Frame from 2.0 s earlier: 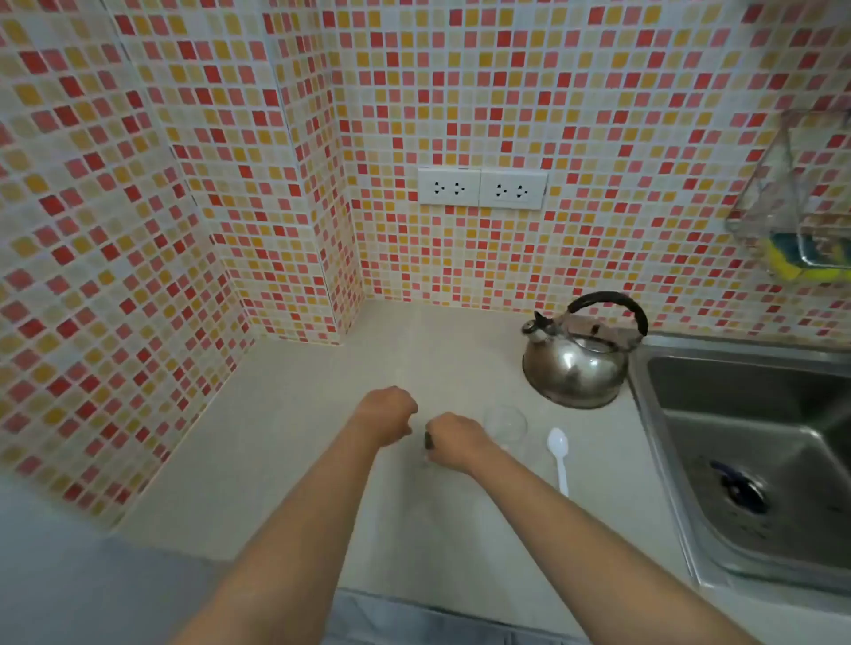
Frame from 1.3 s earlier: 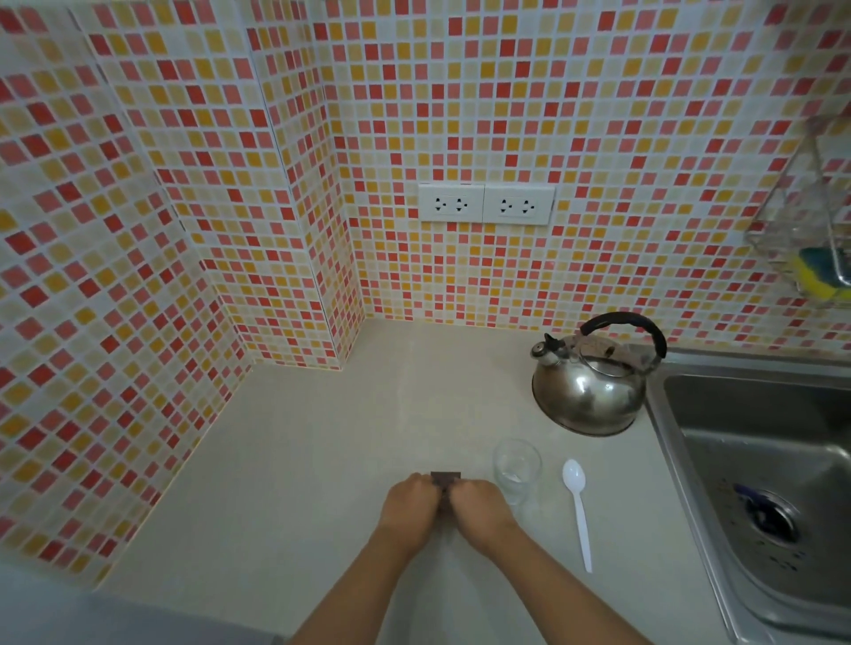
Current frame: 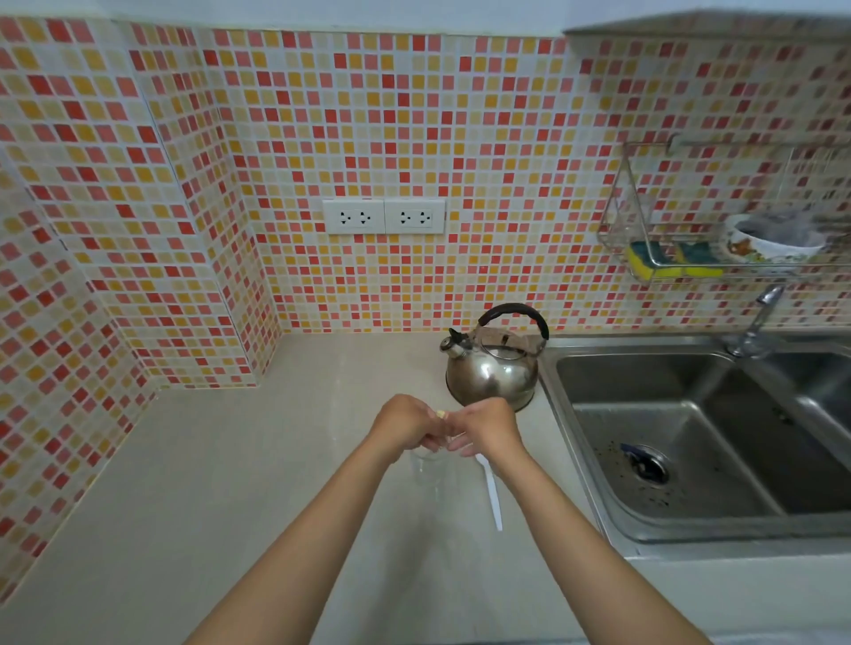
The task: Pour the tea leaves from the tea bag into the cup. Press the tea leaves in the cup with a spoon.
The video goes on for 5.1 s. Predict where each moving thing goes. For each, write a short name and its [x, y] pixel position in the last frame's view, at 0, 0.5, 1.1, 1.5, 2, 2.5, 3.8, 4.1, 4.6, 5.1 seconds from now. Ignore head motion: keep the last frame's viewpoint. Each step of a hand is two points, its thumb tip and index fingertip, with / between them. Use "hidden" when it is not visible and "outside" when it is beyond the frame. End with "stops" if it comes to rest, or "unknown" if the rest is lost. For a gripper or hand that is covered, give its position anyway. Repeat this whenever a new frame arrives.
small clear plastic tea bag: [440, 428] [426, 438] [423, 437] [418, 441] [431, 438] [425, 439] [436, 421] [434, 416] [434, 416] [418, 411]
left hand: [444, 438]/[441, 437] [441, 427]/[438, 428] [440, 420]/[433, 423] [442, 426]/[433, 427] [440, 421]/[437, 429] [423, 436]/[428, 435] [453, 426]/[450, 387] [448, 421]/[441, 381] [456, 419]/[446, 388] [437, 420]/[425, 385]
right hand: [441, 416]/[448, 428] [432, 411]/[430, 425] [439, 412]/[429, 421] [443, 420]/[434, 428] [449, 425]/[443, 432] [441, 430]/[438, 437] [445, 419]/[451, 423] [453, 411]/[451, 415] [451, 405]/[451, 412] [484, 477]/[500, 475]

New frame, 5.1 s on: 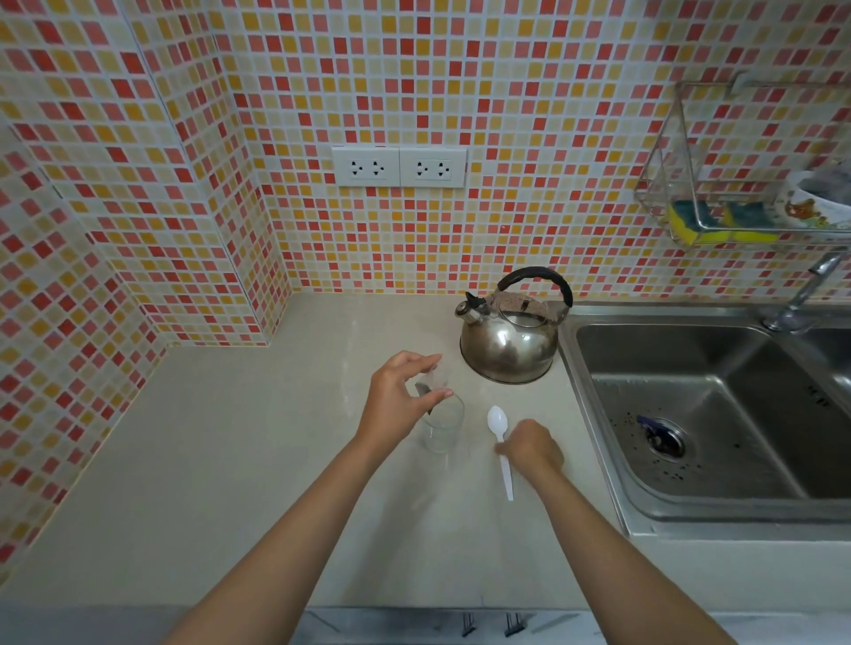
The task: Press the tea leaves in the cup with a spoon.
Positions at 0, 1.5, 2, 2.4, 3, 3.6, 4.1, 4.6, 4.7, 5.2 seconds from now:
white plastic spoon: [503, 450] [475, 406] [481, 414] [483, 418] [493, 419] [489, 418] [480, 411] stops
left hand: [450, 390]/[439, 353] [438, 404]/[449, 374] [435, 399]/[444, 390] [442, 401]/[452, 392] [447, 401]/[452, 393] [440, 397]/[447, 388] [430, 386]/[440, 382] [431, 389]/[441, 387] stops
right hand: [496, 447]/[513, 445] [479, 421]/[473, 404] [487, 424]/[479, 409] [490, 427]/[481, 412] [492, 424]/[482, 409] [489, 425]/[478, 409] [490, 417]/[479, 406] [501, 400]/[476, 390] [496, 395]/[470, 384] [505, 399]/[476, 394]

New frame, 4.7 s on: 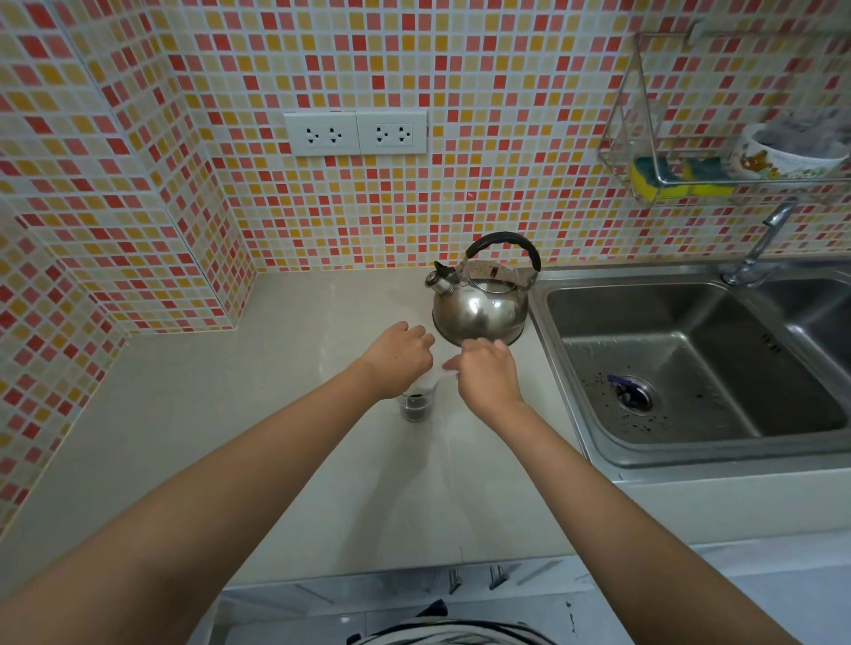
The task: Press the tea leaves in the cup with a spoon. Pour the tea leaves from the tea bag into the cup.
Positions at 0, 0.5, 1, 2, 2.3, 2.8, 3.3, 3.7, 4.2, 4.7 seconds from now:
small clear plastic tea bag: hidden hidden hidden [404, 366] [412, 353] [416, 353] [424, 350] [421, 350] [379, 347] [340, 412]
white plastic spoon: [444, 374] [448, 371] [470, 377] [488, 422] stops
left hand: [404, 360]/[412, 357] [404, 364]/[411, 357] [404, 371]/[407, 354] [414, 374]/[411, 331] [432, 354]/[413, 313] [406, 336]/[406, 337] [418, 334]/[416, 332] [422, 336]/[417, 332] [358, 349]/[360, 348] [321, 420]/[320, 405]
right hand: [467, 361]/[441, 352] [476, 364]/[448, 361] [483, 388]/[477, 392] [480, 392]/[493, 397] [417, 346]/[417, 357] [423, 339]/[421, 338] [432, 332]/[430, 336] [427, 330]/[423, 335] [399, 350]/[394, 351] [366, 414]/[359, 400]

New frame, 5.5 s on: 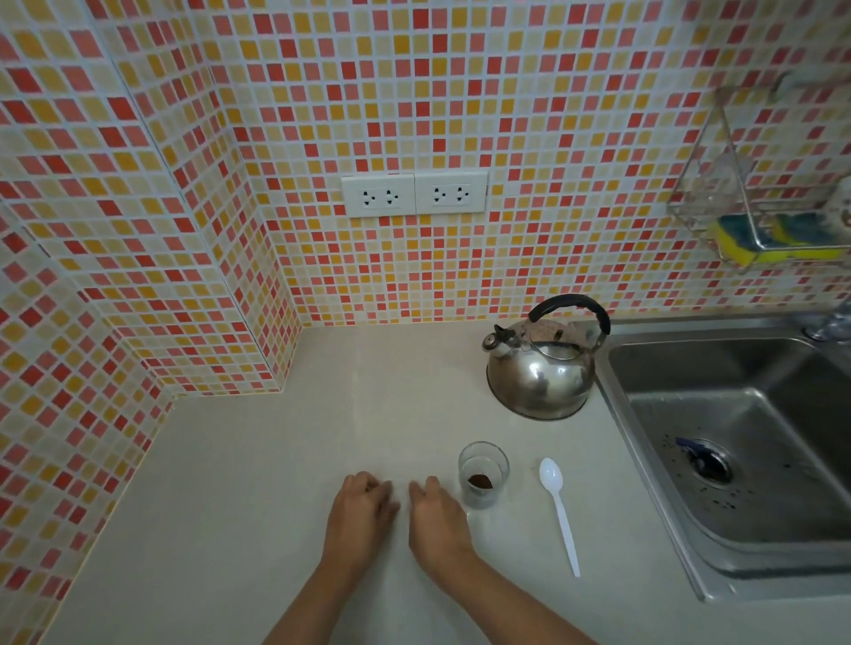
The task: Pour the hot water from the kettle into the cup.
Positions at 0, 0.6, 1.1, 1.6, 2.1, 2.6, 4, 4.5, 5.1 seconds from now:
steel kettle with black handle: [543, 371] [543, 371] [547, 365] [566, 345] [613, 382] [615, 456] stops
left hand: [392, 502]/[390, 497] [482, 342]/[475, 325] [503, 335]/[499, 338] [513, 319]/[505, 317] [527, 350]/[514, 329] [509, 430]/[499, 406] [500, 449]/[492, 426] stops
right hand: [428, 510]/[416, 485] [555, 332]/[566, 302] [561, 317]/[548, 297] [565, 297]/[553, 275] [571, 308]/[548, 286] [544, 387]/[524, 366] [520, 408]/[510, 392] stops

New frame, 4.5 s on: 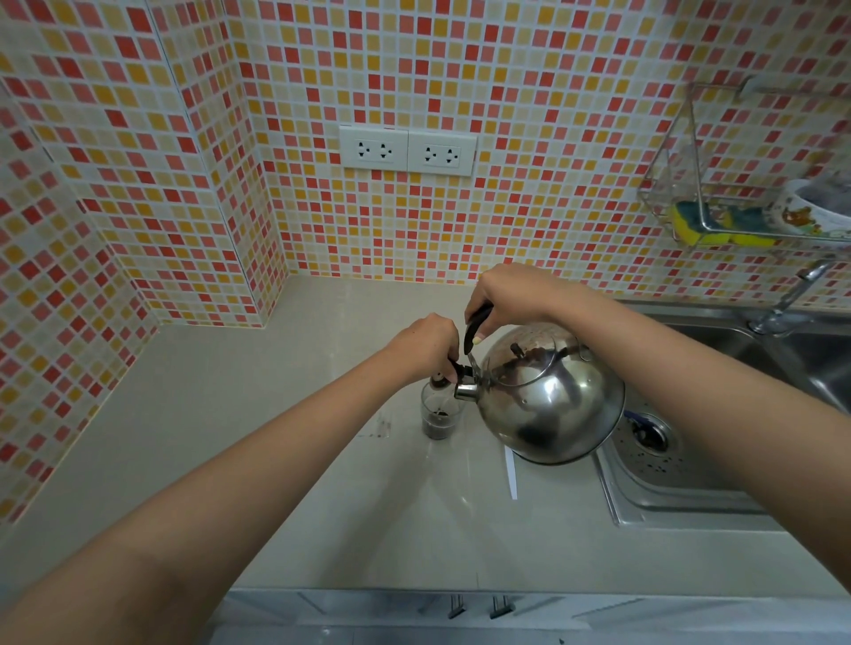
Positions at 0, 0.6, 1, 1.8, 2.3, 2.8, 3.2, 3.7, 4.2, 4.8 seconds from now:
steel kettle with black handle: [548, 391] [551, 391] [556, 388] [562, 390] [562, 388] [564, 387] [563, 388] [560, 391] [551, 370] [512, 326]
left hand: [456, 378]/[452, 360] [455, 378]/[452, 363] [457, 376]/[454, 361] [463, 376]/[458, 358] [462, 373]/[458, 356] [464, 373]/[459, 356] [464, 373]/[458, 358] [461, 372]/[458, 358] [473, 334]/[470, 319] [467, 285]/[463, 276]
right hand: [477, 336]/[470, 325] [476, 337]/[470, 328] [477, 334]/[471, 325] [479, 334]/[474, 324] [477, 332]/[473, 321] [480, 331]/[475, 320] [479, 332]/[475, 320] [484, 332]/[479, 322] [533, 300]/[526, 291] [533, 263]/[522, 264]

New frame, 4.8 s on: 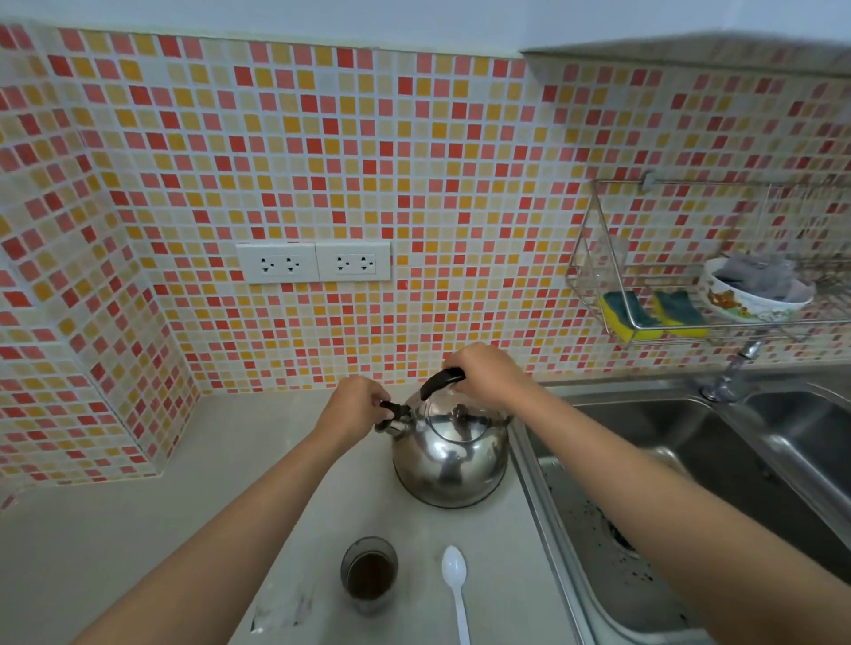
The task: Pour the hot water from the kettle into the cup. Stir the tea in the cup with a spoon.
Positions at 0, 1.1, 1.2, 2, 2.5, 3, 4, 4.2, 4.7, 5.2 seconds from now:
white plastic spoon: [459, 598] [459, 598] [459, 598] [460, 595] [478, 597] [467, 510] [396, 541] [386, 535] [402, 531] [403, 539]
left hand: [392, 411]/[388, 397] [393, 401]/[388, 389] [392, 402]/[387, 389] [390, 615]/[364, 529] [379, 620]/[363, 550] stops
right hand: [462, 379]/[450, 381] [461, 375]/[442, 362] [463, 374]/[445, 373] [440, 604]/[451, 578] outside [481, 547]/[477, 543] [384, 544]/[379, 560] [368, 553]/[362, 561] [389, 547]/[382, 560] [396, 550]/[390, 559]

